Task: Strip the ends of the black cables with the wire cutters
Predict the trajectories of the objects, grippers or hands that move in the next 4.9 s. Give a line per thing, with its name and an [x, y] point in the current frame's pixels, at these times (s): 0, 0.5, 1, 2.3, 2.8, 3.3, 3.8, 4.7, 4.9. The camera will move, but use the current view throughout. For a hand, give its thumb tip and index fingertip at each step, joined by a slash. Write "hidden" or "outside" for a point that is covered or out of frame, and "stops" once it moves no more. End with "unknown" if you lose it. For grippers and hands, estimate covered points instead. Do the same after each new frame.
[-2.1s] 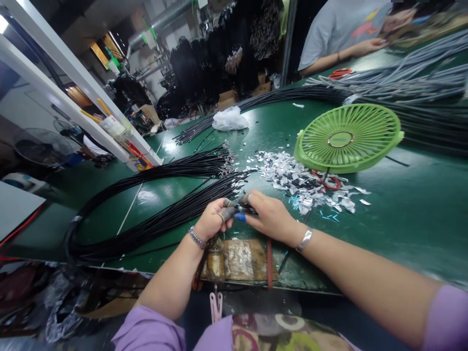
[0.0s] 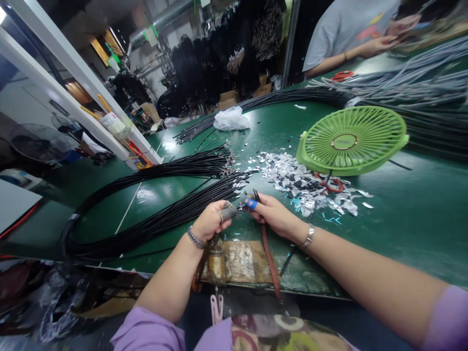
right hand: [243, 200]/[246, 207] [244, 208]/[246, 202] [248, 210]/[252, 213] [242, 201]/[246, 209] stops

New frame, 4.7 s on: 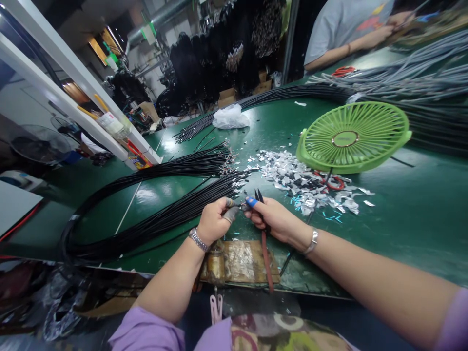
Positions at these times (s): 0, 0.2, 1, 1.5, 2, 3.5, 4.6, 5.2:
right hand: [240, 200]/[247, 208] [241, 200]/[247, 209] [240, 209]/[245, 209] [241, 206]/[247, 198] [243, 208]/[247, 201] [242, 207]/[247, 202] [242, 208]/[245, 196] [244, 220]/[243, 207]

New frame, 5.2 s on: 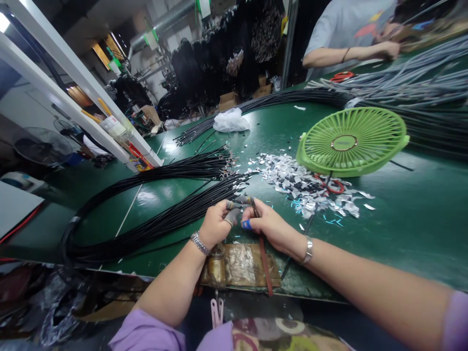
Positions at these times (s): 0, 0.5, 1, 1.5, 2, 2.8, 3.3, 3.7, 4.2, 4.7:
small black wire cutters: [256, 210] [266, 202] [263, 202] [264, 201] [260, 208] [261, 203] [260, 207] [258, 212] [256, 245] [247, 347]
black cable: [235, 207] [236, 212] [229, 207] [235, 208] [228, 206] [229, 206] [235, 212] [235, 226] [198, 312] [200, 337]
left hand: [242, 211]/[239, 212] [247, 216]/[239, 220] [233, 206]/[228, 213] [242, 207]/[233, 215] [235, 202]/[227, 208] [236, 204]/[228, 208] [240, 211]/[235, 217] [246, 232]/[237, 232] [213, 317]/[214, 306] [205, 346]/[211, 331]
right hand: [244, 223]/[244, 210] [242, 210]/[247, 196] [242, 209]/[241, 195] [242, 208]/[245, 198] [244, 214]/[245, 207] [240, 207]/[246, 207] [240, 210]/[247, 213] [245, 226]/[250, 225] [243, 266]/[254, 257] [227, 348]/outside

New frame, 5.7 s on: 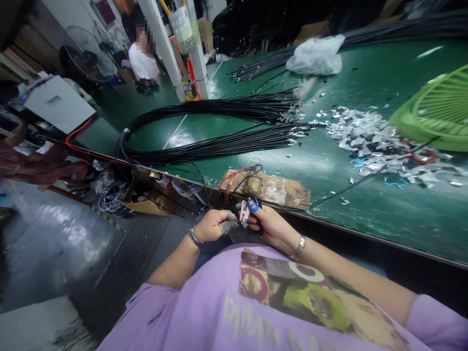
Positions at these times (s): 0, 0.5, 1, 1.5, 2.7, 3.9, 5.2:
small black wire cutters: [258, 214] [257, 213] [261, 234] [252, 240] [258, 213] [261, 219] [301, 212]
black cable: [232, 219] [233, 222] [226, 228] [234, 232] [232, 217] [222, 219] [228, 235]
left hand: [240, 224]/[232, 230] [242, 228]/[233, 232] [231, 235]/[226, 238] [241, 240]/[230, 243] [241, 224]/[232, 226] [228, 225]/[226, 227] [237, 248]/[231, 249]
right hand: [245, 202]/[247, 216] [247, 201]/[247, 216] [252, 235]/[243, 232] [254, 241]/[246, 248] [246, 203]/[247, 215] [251, 214]/[248, 223] [284, 218]/[282, 216]

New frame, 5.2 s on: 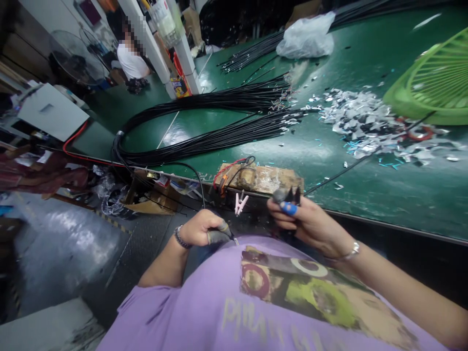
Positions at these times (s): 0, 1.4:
small black wire cutters: [292, 201] [253, 207]
black cable: [224, 229] [227, 214]
left hand: [232, 241]/[228, 242] [233, 216]/[229, 221]
right hand: [275, 208]/[274, 207] [244, 196]/[241, 209]

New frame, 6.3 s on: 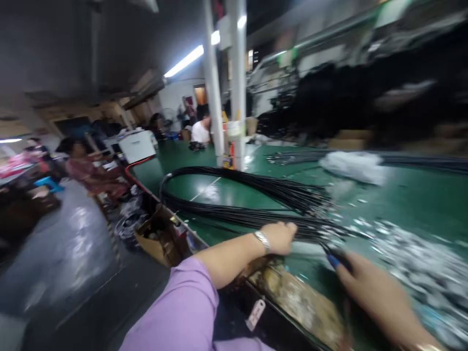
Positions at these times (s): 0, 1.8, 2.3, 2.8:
small black wire cutters: [335, 256] [343, 255] [343, 249] [342, 251]
left hand: [286, 246]/[290, 233] [324, 241]/[323, 246] [319, 237]/[310, 240] [319, 238]/[316, 242]
right hand: [334, 258]/[337, 266] [341, 258]/[326, 268] [336, 249]/[335, 263] [335, 246]/[338, 266]

